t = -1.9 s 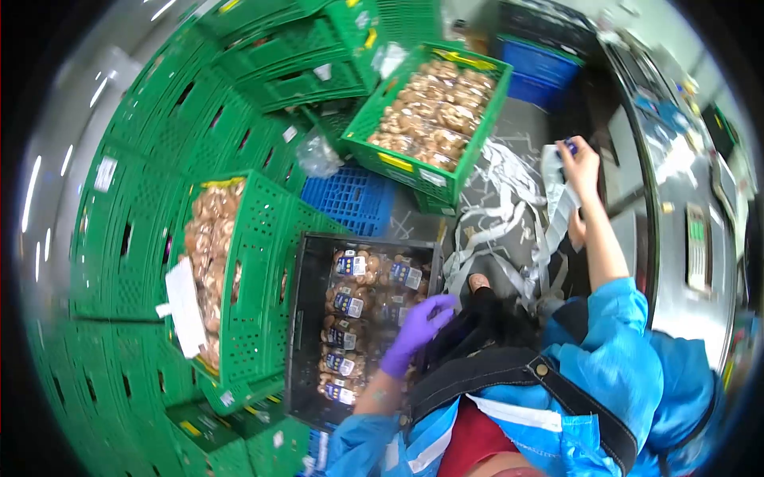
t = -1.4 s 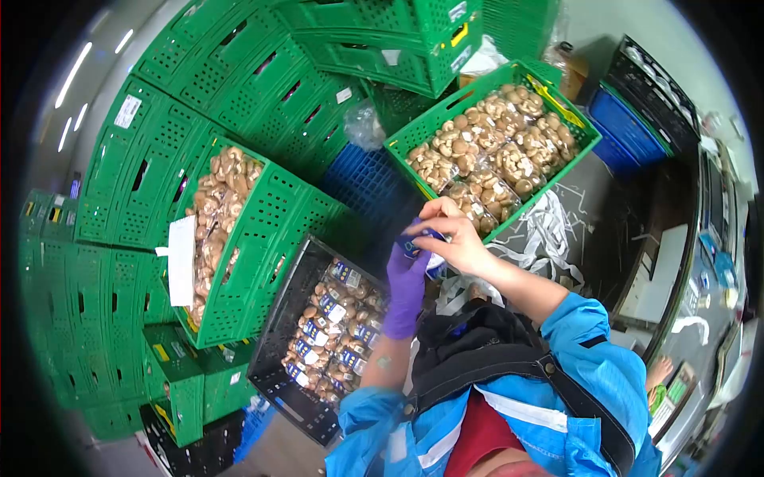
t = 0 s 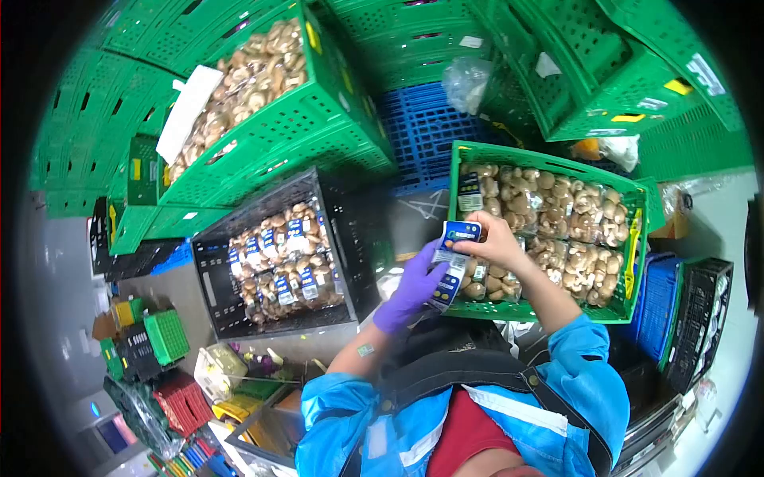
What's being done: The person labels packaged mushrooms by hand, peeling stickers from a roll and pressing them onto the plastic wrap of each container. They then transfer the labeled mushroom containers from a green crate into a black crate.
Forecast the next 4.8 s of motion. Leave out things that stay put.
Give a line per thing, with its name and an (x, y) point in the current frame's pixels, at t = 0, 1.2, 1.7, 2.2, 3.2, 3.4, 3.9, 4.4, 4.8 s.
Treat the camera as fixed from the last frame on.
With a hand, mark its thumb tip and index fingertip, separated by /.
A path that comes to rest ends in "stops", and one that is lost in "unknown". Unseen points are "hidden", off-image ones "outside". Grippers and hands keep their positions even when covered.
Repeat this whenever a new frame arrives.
strip of blue labels: (449, 272) (473, 271) (486, 278) (501, 273) (423, 327) (416, 321) (449, 305) (461, 321) (455, 307)
blue and white label: (461, 235) (511, 201) stops
blue and white label: hidden hidden (494, 260) (554, 209) stops
blue and white label: hidden hidden hidden hidden (487, 256) (480, 256) (465, 257) stops
blue and white label: hidden hidden hidden hidden hidden hidden (454, 303) (501, 269) (502, 270)
left hand: (449, 266)/(445, 239) (470, 280)/(470, 280) (495, 258)/(491, 248) (504, 284)/(500, 281) (416, 337)/(418, 336) (405, 330)/(409, 327) (452, 306)/(456, 284) (451, 334)/(451, 329) (441, 321)/(440, 317)
right hand: (459, 242)/(462, 227) (516, 202)/(513, 176) (500, 252)/(506, 247) (555, 209)/(554, 188) (486, 254)/(492, 239) (465, 268)/(459, 245) (455, 308)/(462, 302) (504, 278)/(508, 252) (504, 278)/(508, 250)

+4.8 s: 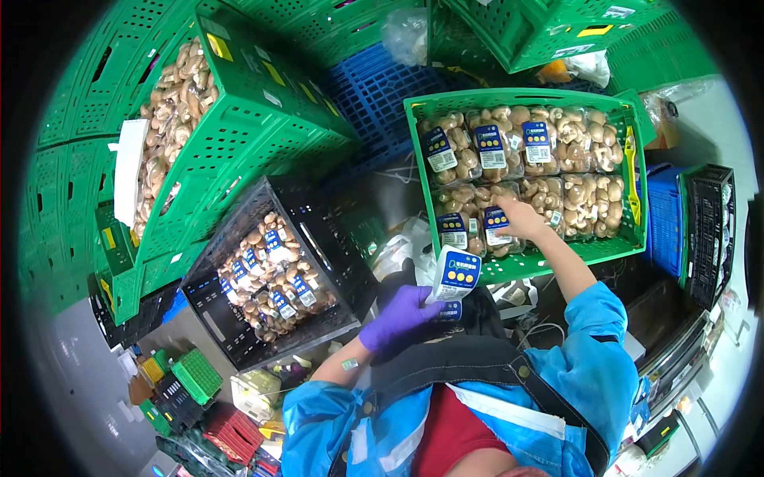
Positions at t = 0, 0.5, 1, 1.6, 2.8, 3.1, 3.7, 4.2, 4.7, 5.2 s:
strip of blue labels: (454, 284) (463, 267) (464, 274) (465, 272) (463, 261) (466, 257) (463, 258) (477, 251) (519, 254) (535, 259)
blue and white label: hidden hidden hidden hidden hidden hidden hidden hidden (522, 249) (599, 208)
left hand: (442, 305)/(441, 299) (457, 288)/(453, 282) (471, 254)/(475, 242) (464, 255)/(467, 240) (479, 237)/(485, 223) (464, 236)/(468, 223) (457, 245)/(462, 235) (470, 268)/(471, 242) (526, 248)/(525, 230) (536, 265)/(530, 261)
right hand: (501, 233)/(497, 202) (496, 240)/(494, 217) (503, 240)/(498, 219) (495, 245)/(488, 215) (505, 242)/(500, 214) (506, 240)/(498, 209) (510, 259)/(505, 256) (488, 260)/(491, 242) (532, 252)/(532, 249) (599, 210)/(600, 191)

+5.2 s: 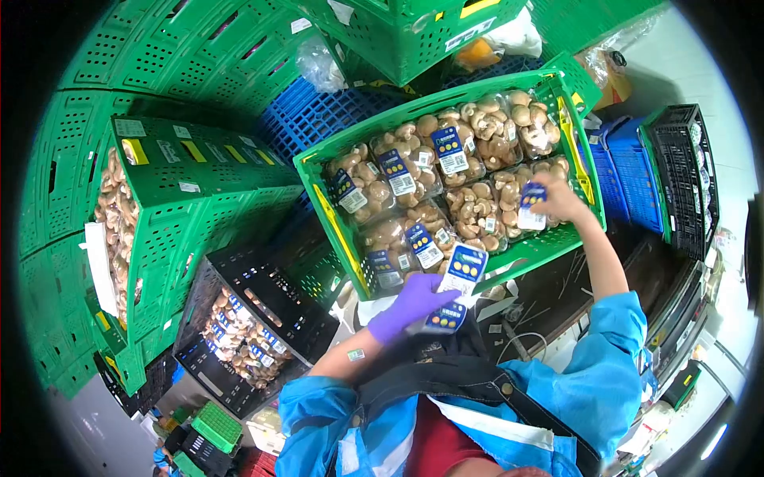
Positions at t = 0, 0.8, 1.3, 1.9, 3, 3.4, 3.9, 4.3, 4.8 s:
strip of blue labels: (457, 286) (521, 258) (502, 246) (486, 235) (523, 219) (490, 221) (490, 285) (460, 320) (440, 283)
blue and white label: hidden (526, 238) (553, 193) hidden (555, 196) stops
blue and white label: hidden hidden hidden (498, 187) (492, 136) stops
blue and white label: hidden hidden hidden hidden (540, 149) (535, 122) stops
blue and white label: hidden hidden hidden hidden hidden hidden (510, 264) (547, 188) (483, 225)
left hand: (458, 293)/(454, 287) (523, 271)/(510, 260) (498, 254)/(492, 249) (496, 219)/(483, 218) (526, 217)/(513, 212) (491, 214)/(487, 208) (496, 273)/(490, 259) (457, 340)/(448, 325) (422, 277)/(444, 257)
right hand: (534, 207)/(531, 185) (546, 216)/(549, 209) (553, 197)/(561, 164) (512, 167)/(514, 163) (547, 145)/(549, 134) (533, 113)/(537, 85) (501, 271)/(510, 260) (540, 199)/(543, 183) (488, 231)/(469, 204)

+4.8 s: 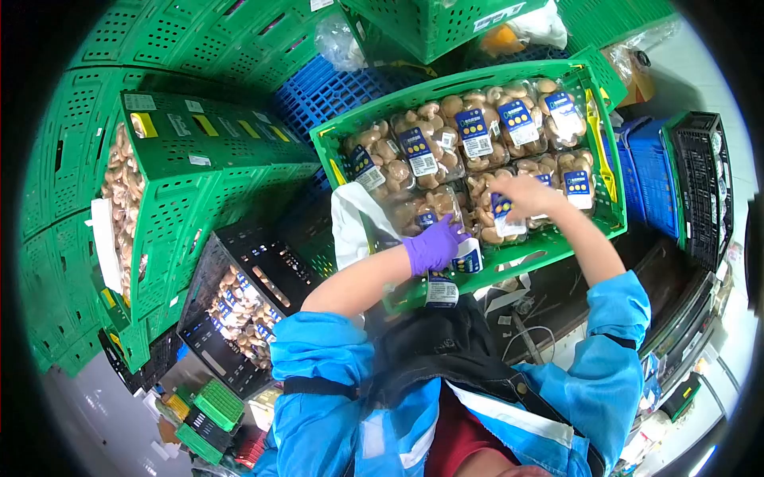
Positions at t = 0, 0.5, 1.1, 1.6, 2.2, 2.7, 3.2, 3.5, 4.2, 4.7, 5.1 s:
strip of blue labels: (456, 270) (455, 267) (349, 268) (102, 352) (187, 215) (188, 191) (193, 198) stops
white sheet of small green stickers: (105, 244) (105, 244) (105, 244) (105, 244) (105, 244) (105, 244) (104, 246) (86, 282) (267, 332) (289, 352) (293, 347)
blue and white label: (506, 212) (482, 209) hidden hidden hidden hidden hidden hidden (491, 213) stops
left hand: (438, 262)/(463, 243) (445, 260)/(466, 234) (344, 302)/(342, 269) (79, 360)/(76, 349) (148, 222)/(153, 214) (142, 203)/(165, 199) (113, 282)/(115, 298) (119, 349)/(109, 349) (284, 383)/(283, 377) (231, 366)/(202, 320) (238, 341)/(233, 330)
right hand: (510, 219)/(493, 189) (483, 234)/(465, 218) (322, 281)/(313, 255) (75, 344)/(55, 321) (378, 281)/(380, 264) (363, 260)/(363, 246) (315, 291)/(316, 277) (205, 355)/(196, 317) (261, 350)/(251, 327) (294, 391)/(260, 351) (270, 369)/(247, 330)

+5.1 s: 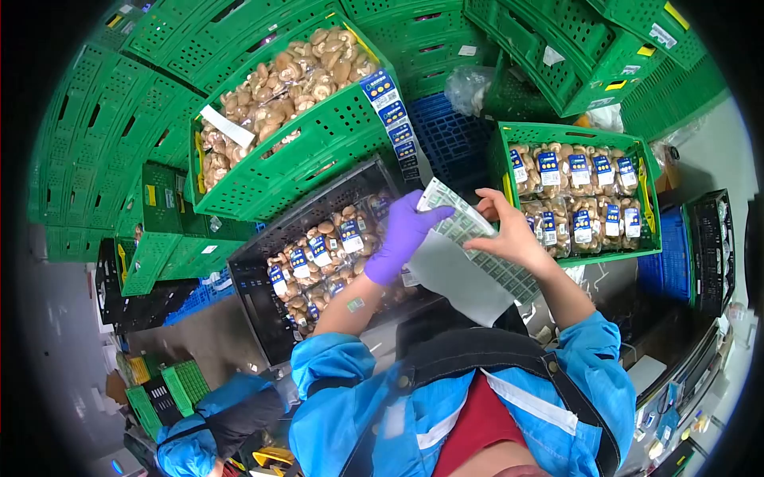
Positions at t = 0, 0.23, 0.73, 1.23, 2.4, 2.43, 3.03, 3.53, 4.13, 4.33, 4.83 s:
white sheet of small green stickers: (470, 253) (475, 245) (505, 121) (523, 176) (534, 177) (536, 177) (545, 184) (548, 198) (533, 216) (530, 214) (535, 210)
left hand: (446, 212)/(442, 203) (462, 217)/(461, 197) (475, 133)/(464, 121) (501, 140)/(459, 91) (523, 162)/(522, 162) (527, 160)/(526, 160) (528, 162)/(523, 168) (522, 174)/(514, 183) (483, 192)/(487, 203) (483, 197)/(485, 208) (489, 193)/(490, 208)
right hand: (475, 245)/(481, 193) (480, 232)/(483, 213) (565, 191)/(543, 178) (548, 196)/(537, 158) (558, 183)/(546, 156) (558, 183)/(546, 156) (558, 178)/(546, 151) (530, 159)/(529, 161) (518, 144)/(519, 148) (506, 154)/(505, 154) (539, 146)/(540, 145)

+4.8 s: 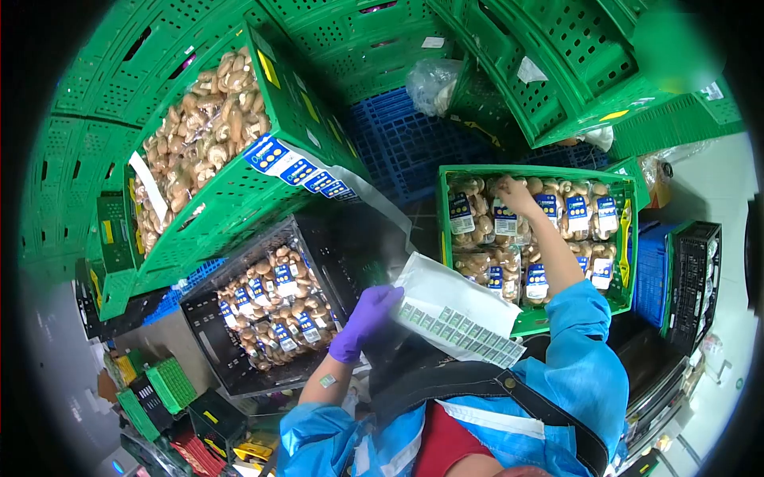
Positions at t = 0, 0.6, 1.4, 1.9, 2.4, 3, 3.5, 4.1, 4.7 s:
white sheet of small green stickers: (457, 310) (475, 304) (502, 293) (509, 297) (486, 284) (475, 315) (487, 328) (515, 346) (507, 310)
left hand: (401, 290)/(402, 305) (421, 289)/(418, 305) (457, 273)/(452, 288) (456, 257)/(452, 266) (451, 295)/(454, 250) (443, 311)/(435, 299) (453, 315)/(450, 304) (495, 319)/(489, 307) (490, 279)/(481, 280)
right hand: (496, 191)/(498, 187) (548, 196)/(554, 192) (571, 197)/(571, 191) (562, 215)/(563, 198) (517, 309)/(500, 286) (496, 328)/(506, 316) (504, 326)/(517, 311) (502, 315)/(506, 306) (609, 208)/(610, 210)

